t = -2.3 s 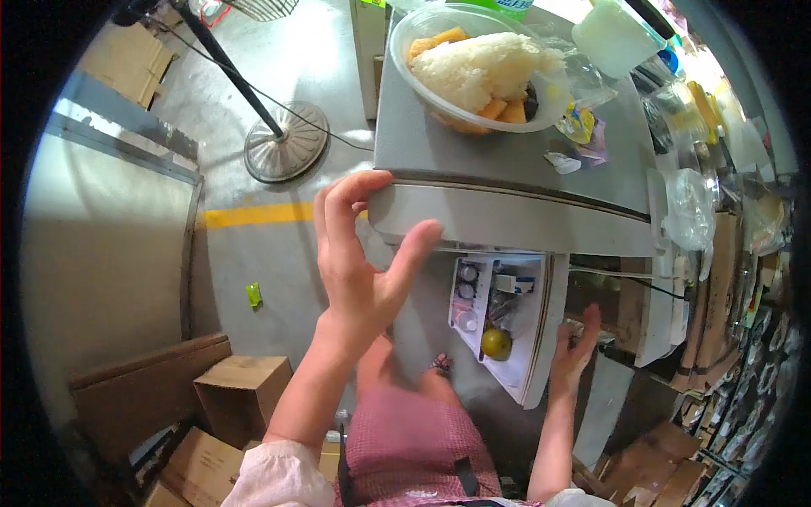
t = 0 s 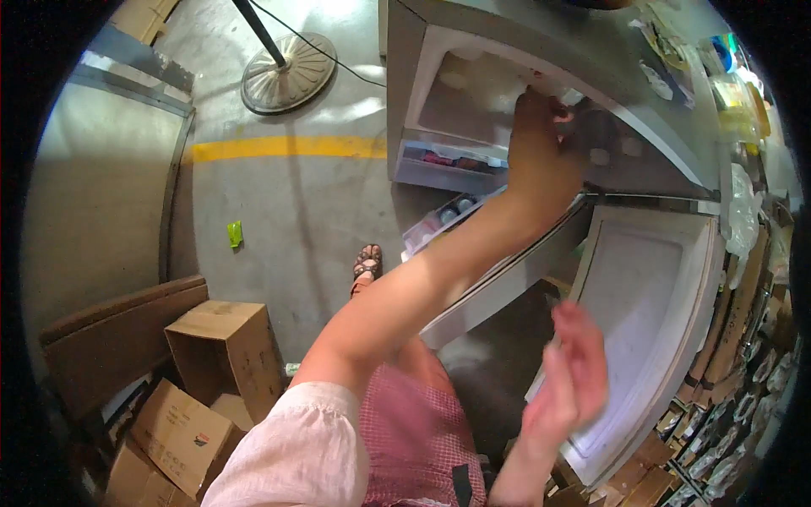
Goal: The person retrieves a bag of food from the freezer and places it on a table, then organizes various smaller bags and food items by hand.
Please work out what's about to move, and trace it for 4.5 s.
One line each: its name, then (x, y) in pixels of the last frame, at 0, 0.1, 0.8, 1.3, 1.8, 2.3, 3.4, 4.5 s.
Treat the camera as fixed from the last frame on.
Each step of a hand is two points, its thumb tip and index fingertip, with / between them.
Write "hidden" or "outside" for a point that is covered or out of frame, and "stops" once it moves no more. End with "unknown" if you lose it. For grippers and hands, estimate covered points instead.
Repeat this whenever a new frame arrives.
white plastic food bag with red print: hidden hidden hidden (553, 81) (504, 55) (504, 61) hidden (547, 104)
left hand: (559, 130)/(553, 107) (561, 134)/(559, 108) (495, 120)/(485, 71) (553, 122)/(539, 93) (595, 136)/(551, 71) (588, 147)/(552, 69) (482, 108)/(466, 76) (478, 129)/(468, 78)
right hand: (554, 355)/(564, 327) (558, 287)/(569, 252) (623, 112)/(611, 86) (587, 108)/(568, 87) (553, 131)/(535, 112) (503, 99)/(509, 82) (497, 98)/(485, 65) (507, 94)/(490, 70)

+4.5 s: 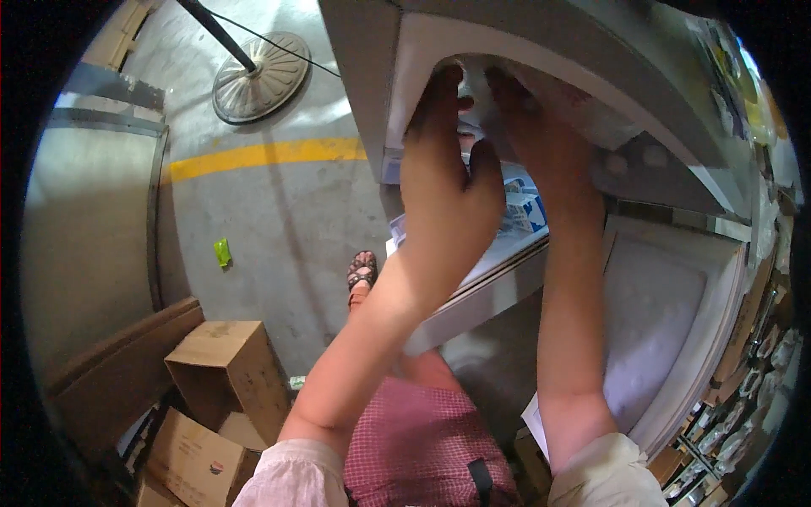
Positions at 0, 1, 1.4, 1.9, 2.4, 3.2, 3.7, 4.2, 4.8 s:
white plastic food bag with red print: (564, 108) (538, 176) (479, 234) (444, 254) (451, 268) (459, 238) (495, 229) (433, 272) (388, 258)
small translucent bag of ice: hidden hidden hidden hidden hidden (619, 227) (638, 276) (597, 146) hidden
left hand: (482, 144)/(466, 78) (499, 152)/(517, 141) (396, 230)/(422, 204) (343, 272)/(402, 231) (381, 284)/(415, 246) (375, 248)/(416, 206) (429, 226)/(461, 201) (355, 291)/(391, 247) (313, 288)/(348, 243)
right hand: (510, 91)/(489, 64) (625, 192)/(611, 164) (564, 237)/(551, 206) (610, 134)/(601, 121) (585, 82)/(584, 75) (666, 243)/(652, 208) (666, 304)/(652, 268) (607, 140)/(627, 127) (562, 113)/(606, 93)

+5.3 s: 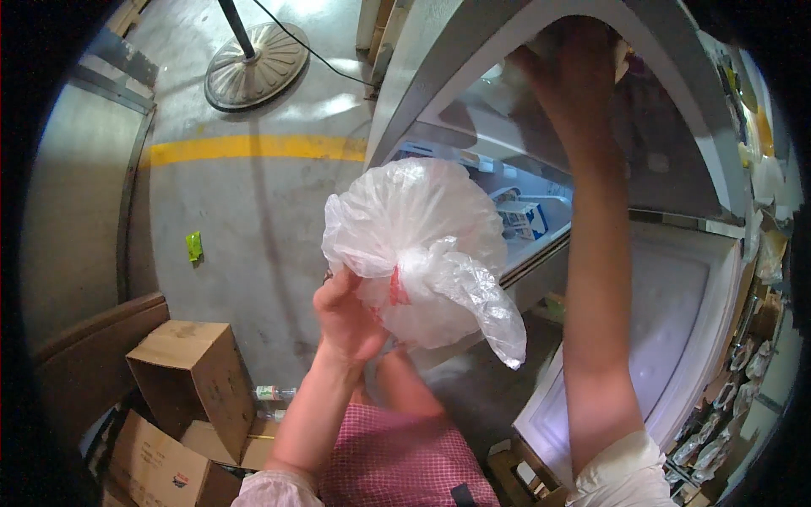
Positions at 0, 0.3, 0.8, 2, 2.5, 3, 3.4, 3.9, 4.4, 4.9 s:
white plastic food bag with red print: (418, 251) (426, 256) (432, 250) (432, 228) (349, 254) (393, 323) hidden (760, 176) (754, 166) (760, 171)
small translucent bag of ice: hidden hidden hidden (553, 100) (537, 145) (675, 312) (775, 353) (780, 355) (783, 297) (762, 318)
left hand: (339, 271)/(385, 230) (349, 272)/(395, 236) (361, 258)/(404, 225) (363, 228)/(401, 199) (282, 262)/(317, 229) (180, 371)/(288, 248) unknown
right hand: (503, 49)/(542, 19) (505, 47)/(540, 17) (497, 24)/(532, 11) (549, 80)/(589, 46) (589, 149)/(572, 125) (727, 318)/(701, 269) unknown

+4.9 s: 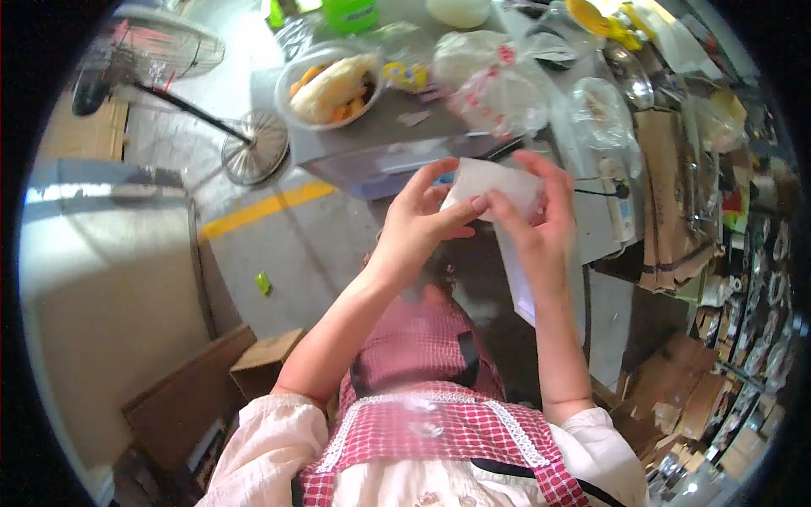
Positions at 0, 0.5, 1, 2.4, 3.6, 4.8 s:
small translucent bag of ice: (494, 190) (381, 222) (360, 225) (384, 204) (410, 193) (415, 188)
small white scrap of icy plastic: hidden hidden hidden (338, 231) (324, 284) hidden
left hand: (474, 198)/(454, 163) (356, 233)/(359, 224) (337, 236)/(343, 234) (344, 218)/(348, 213) (314, 279)/(317, 274) (324, 285)/(330, 278)
right hand: (497, 197)/(520, 164) (392, 225)/(399, 204) (375, 217)/(379, 205) (387, 203)/(401, 187) (413, 189)/(425, 174) (417, 187)/(428, 172)

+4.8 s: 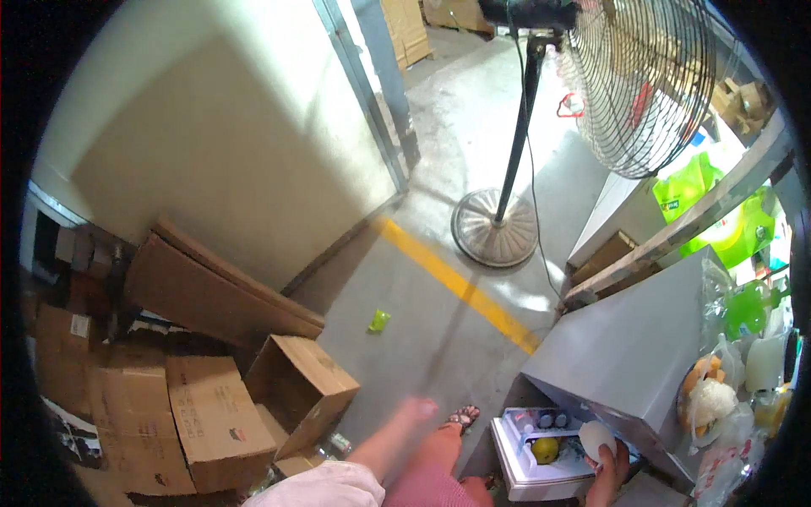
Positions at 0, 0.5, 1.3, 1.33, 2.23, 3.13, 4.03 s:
small translucent bag of ice: (597, 441) (614, 453) (621, 455) (620, 452) (611, 457) (633, 430) hidden
left hand: (418, 393)/(427, 394) (412, 189)/(431, 191) (441, 371)/(437, 367) (444, 368)/(441, 362) (631, 410)/(642, 387) (619, 403)/(640, 397) (613, 410)/(621, 404)
right hand: (603, 447)/(612, 436) (619, 462)/(633, 454) (622, 464)/(641, 455) (619, 460)/(640, 451) (623, 463)/(642, 447) (658, 437)/(658, 430) (645, 424)/(665, 416)

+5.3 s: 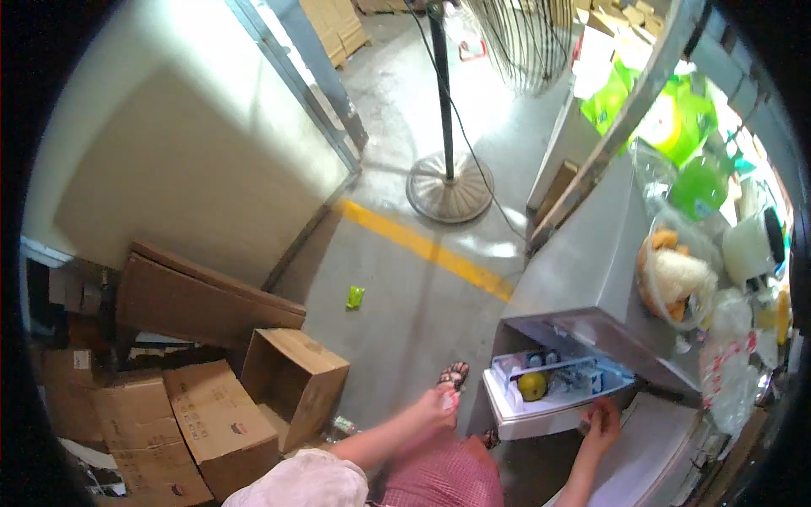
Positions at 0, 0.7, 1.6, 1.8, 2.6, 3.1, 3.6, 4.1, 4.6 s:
white plastic food bag with red print: (729, 361) (729, 361) (729, 361) (725, 348) (719, 358) (711, 363) (725, 369) (722, 376) (722, 369)
left hand: (454, 375)/(464, 376) (394, 320)/(399, 318) (447, 306)/(445, 307) (529, 320)/(552, 308) (736, 343)/(747, 335) (736, 345)/(743, 337) (751, 329)/(756, 324) (746, 344)/(747, 333) (740, 336)/(744, 319)
right hand: (602, 414)/(605, 405) (610, 464)/(632, 444) (727, 400)/(741, 383) (741, 369)/(745, 367) (747, 354)/(754, 354) (736, 350)/(744, 349) (753, 352)/(746, 353) (755, 337)/(747, 347) (754, 336)/(756, 332)

